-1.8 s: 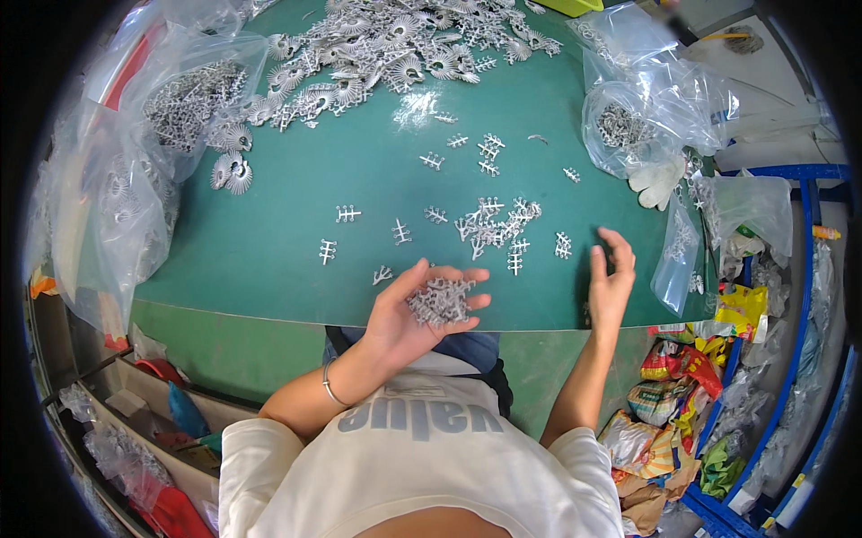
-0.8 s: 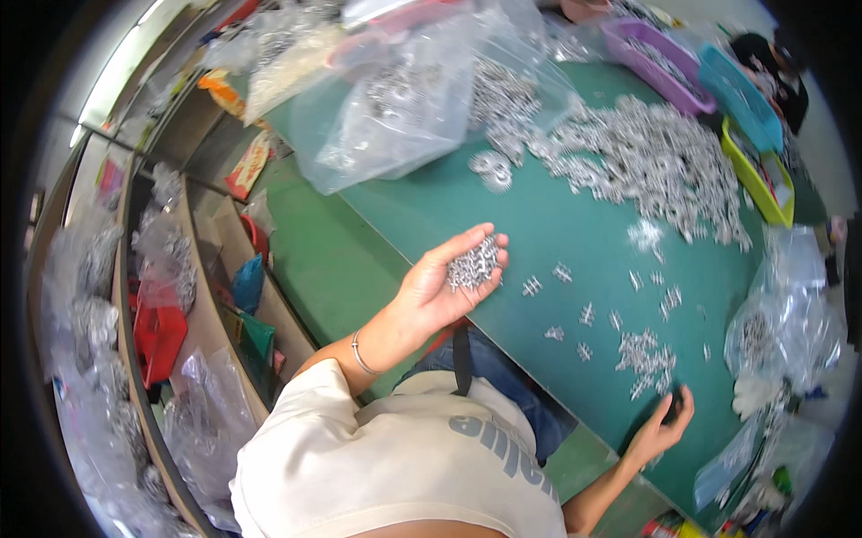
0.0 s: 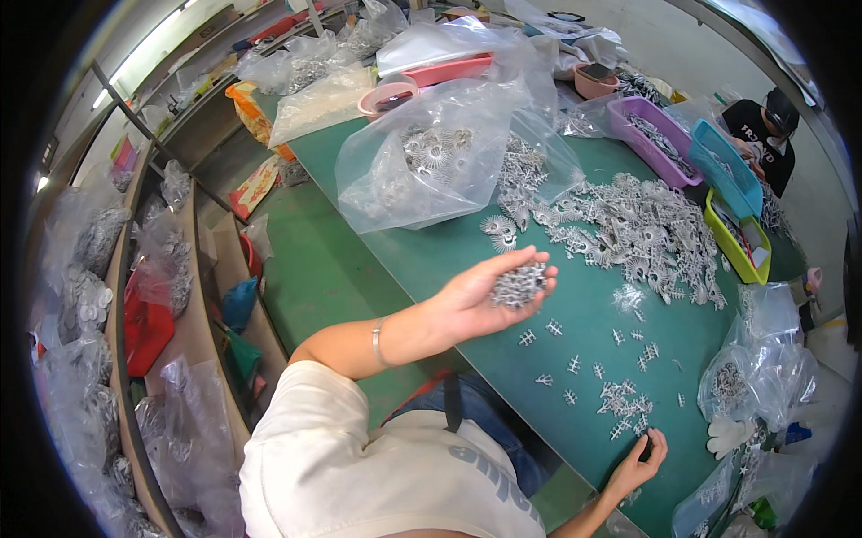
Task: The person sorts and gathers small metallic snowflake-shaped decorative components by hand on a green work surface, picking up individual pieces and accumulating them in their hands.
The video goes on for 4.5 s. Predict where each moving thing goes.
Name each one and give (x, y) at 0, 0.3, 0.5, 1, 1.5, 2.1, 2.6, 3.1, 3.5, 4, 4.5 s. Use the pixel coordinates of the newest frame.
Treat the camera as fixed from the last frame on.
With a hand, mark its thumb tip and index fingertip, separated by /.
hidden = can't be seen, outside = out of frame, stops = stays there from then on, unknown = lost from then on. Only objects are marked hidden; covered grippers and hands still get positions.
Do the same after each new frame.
bunch of silver branch-shaped pieces: (519, 284) (516, 152) hidden hidden hidden hidden hidden hidden hidden hidden hidden
bunch of silver branch-shaped pieces: hidden hidden hidden hidden hidden hidden (579, 428) (611, 391) (631, 363) hidden hidden
small bunch of silver sprigs: hidden hidden hidden hidden hidden hidden hidden hidden (661, 455) (623, 455) (621, 443)
left hand: (524, 241)/(536, 249) (504, 142)/(515, 149) (524, 156)/(509, 137) (545, 341)/(563, 319) (573, 385)/(593, 369) (586, 393)/(613, 381) (583, 439)/(593, 435) (612, 399)/(636, 383) (633, 376)/(639, 374) (600, 411)/(616, 397) (594, 407)/(608, 396)
right hand: (646, 440)/(651, 433) (646, 438)/(648, 432) (645, 440)/(648, 434) (627, 427)/(642, 417) (656, 438)/(655, 431) (621, 445)/(628, 430) (634, 437)/(645, 430) (653, 452)/(659, 439) (667, 455)/(667, 444) (609, 442)/(624, 438) (615, 433)/(626, 431)

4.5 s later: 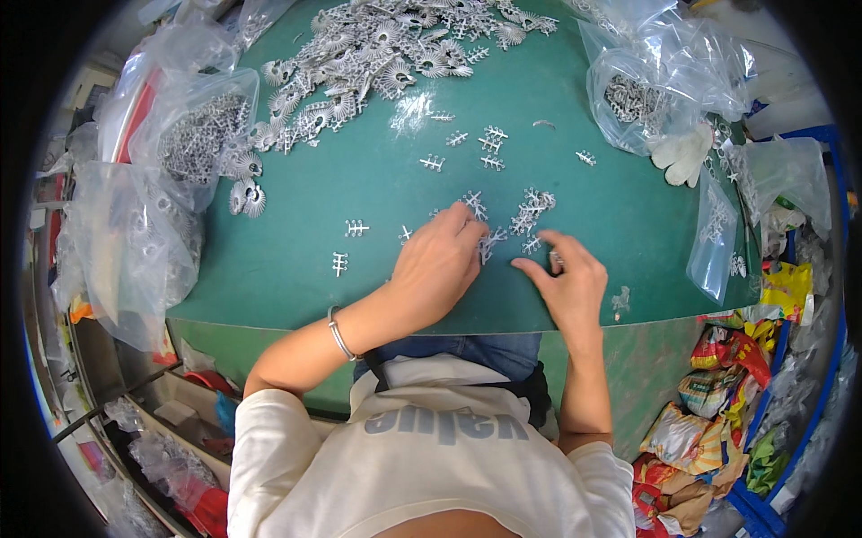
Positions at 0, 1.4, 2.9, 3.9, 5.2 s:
bunch of silver branch-shaped pieces: hidden (476, 223) (525, 251) (505, 259) (492, 282)
small bunch of silver sprigs: (556, 260) hidden hidden (584, 285) (595, 283)
left hand: (480, 256)/(484, 233) (500, 227)/(502, 216) (555, 261)/(560, 257) (540, 272)/(547, 248) (527, 274)/(538, 273)
right hand: (539, 254)/(550, 243) (553, 226)/(559, 210) (585, 255)/(576, 242) (557, 272)/(560, 245) (564, 275)/(566, 260)

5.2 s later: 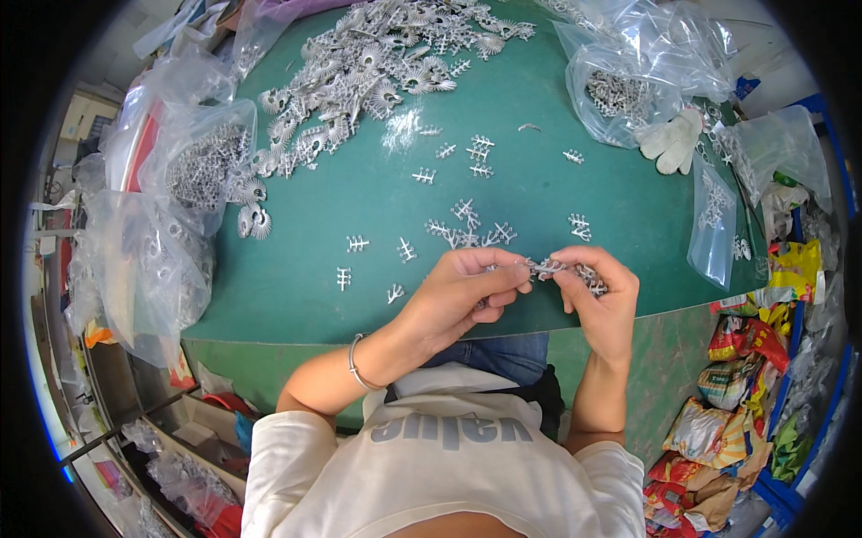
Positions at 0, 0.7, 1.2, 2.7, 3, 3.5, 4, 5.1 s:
small bunch of silver sprigs: (589, 278) (591, 308) (587, 300) (568, 286) (570, 290) (562, 299) hidden hidden
left hand: (520, 274)/(531, 273) (523, 276)/(532, 262) (522, 283)/(527, 268) (509, 285)/(513, 269) (513, 282)/(517, 271) (513, 280)/(515, 267) (513, 284)/(514, 269) (507, 288)/(508, 279)
right hand: (557, 273)/(558, 258) (554, 285)/(560, 274) (549, 281)/(555, 273) (534, 281)/(539, 271) (539, 278)/(542, 271) (535, 281)/(534, 294) (538, 283)/(542, 291) (538, 284)/(542, 291)

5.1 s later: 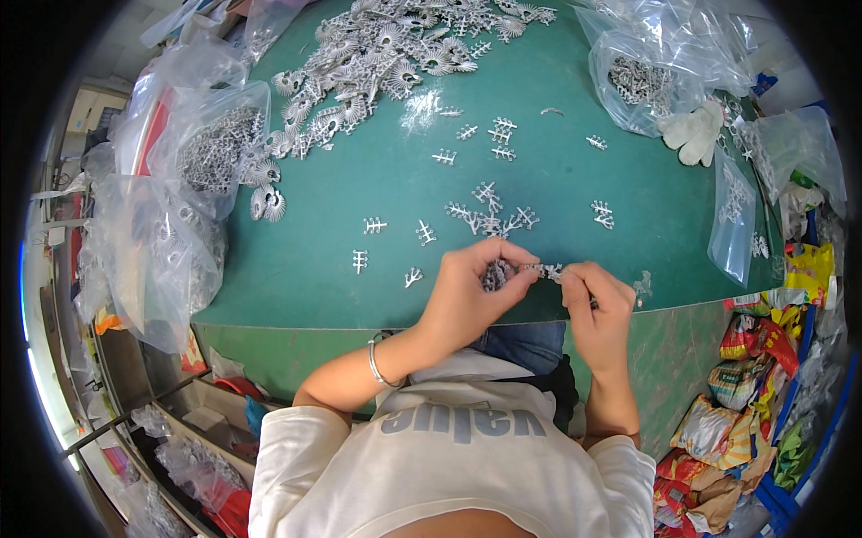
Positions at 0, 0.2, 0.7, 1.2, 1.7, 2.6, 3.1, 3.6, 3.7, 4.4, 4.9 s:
bunch of silver branch-shaped pieces: (497, 274) (492, 270) (491, 271) (507, 289) (510, 269) (509, 258) (509, 252) (504, 260) (500, 264) (502, 262) (457, 244)
handful of silver sprigs: hidden hidden hidden hidden hidden hidden (632, 244) (651, 238) (657, 237) (655, 221) (623, 185)
left hand: (527, 274)/(529, 265) (528, 273)/(528, 269) (524, 270)/(526, 266) (538, 276)/(539, 270) (542, 265)/(553, 247) (516, 242)/(523, 221) (529, 218)/(544, 211) (509, 213)/(545, 224) (509, 216)/(543, 221) (493, 215)/(538, 215) (472, 205)/(488, 197)
right hand: (560, 271)/(563, 278) (557, 272)/(565, 273) (550, 275)/(556, 280) (567, 276)/(566, 289) (629, 269)/(615, 278) (652, 243)/(654, 229) (611, 227)/(617, 214) (637, 220)/(631, 209) (639, 217)/(633, 205) (637, 201)/(634, 205) (600, 156)/(609, 141)

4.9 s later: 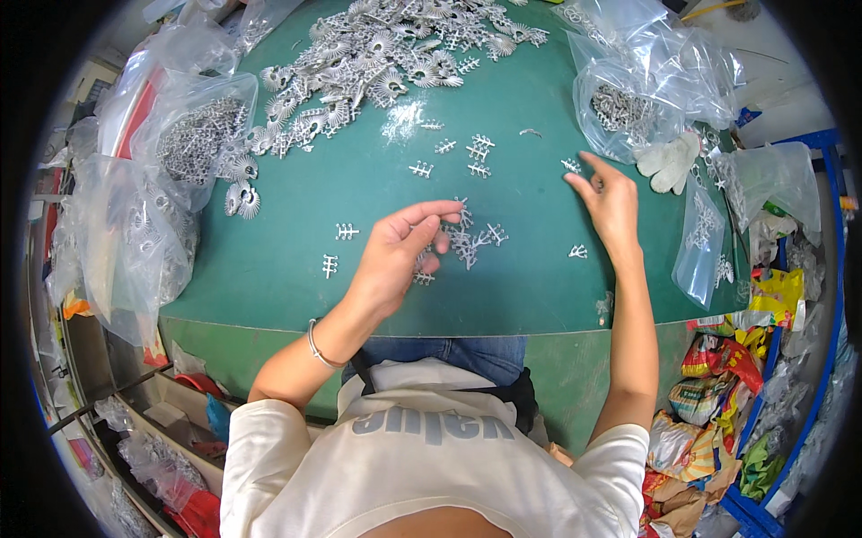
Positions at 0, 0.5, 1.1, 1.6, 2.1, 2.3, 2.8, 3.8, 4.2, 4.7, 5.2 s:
bunch of silver branch-shaped pieces: (426, 256) hidden hidden (424, 141) (412, 133) (407, 129) (418, 166) (393, 200) (377, 227) (381, 230) (385, 234)
handful of silver sprigs: (591, 207) (559, 173) (509, 155) (528, 160) (544, 170) (519, 176) (514, 190) (485, 197) (527, 185) (529, 239) (535, 236)
left hand: (442, 218)/(459, 211) (482, 183)/(478, 167) (431, 140)/(426, 149) (432, 127)/(441, 129) (441, 135)/(430, 119) (419, 107)/(428, 114) (434, 178)/(432, 158) (417, 209)/(423, 203) (394, 194)/(396, 205) (404, 251)/(397, 227) (399, 239)/(393, 223)
right hand: (572, 178)/(582, 164) (538, 144)/(528, 140) (489, 168)/(497, 146) (500, 163)/(505, 142) (523, 146)/(515, 138) (499, 177)/(503, 153) (490, 196)/(480, 188) (464, 205)/(469, 188) (521, 157)/(508, 151) (508, 240)/(510, 225) (530, 202)/(526, 214)

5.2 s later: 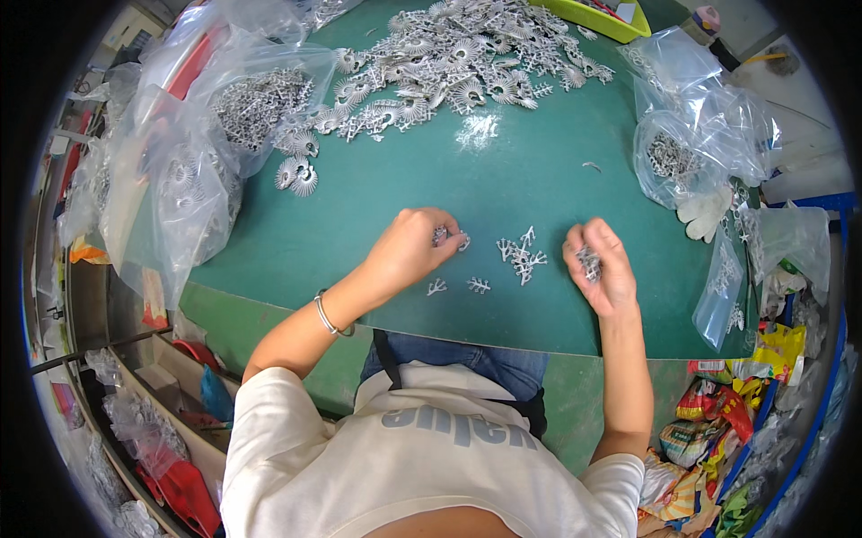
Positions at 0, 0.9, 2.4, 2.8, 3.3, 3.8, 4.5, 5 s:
bunch of silver branch-shaped pieces: (443, 237) (418, 236) hidden hidden hidden hidden hidden hidden
handful of silver sprigs: (589, 264) (595, 274) (529, 292) (510, 312) (455, 316) (455, 270) (530, 261) (649, 148)
left hand: (457, 245)/(453, 227) (417, 195)/(433, 217) (405, 237)/(397, 216) (415, 223)/(413, 212) (475, 281)/(495, 296) (465, 229)/(493, 228) (514, 226)/(545, 215) (644, 120)/(659, 129)
right hand: (589, 232)/(583, 242) (604, 239)/(587, 232) (533, 270)/(513, 274) (503, 284)/(485, 289) (459, 322)/(451, 315) (473, 282)/(464, 266) (576, 253)/(575, 221) (666, 228)/(701, 214)

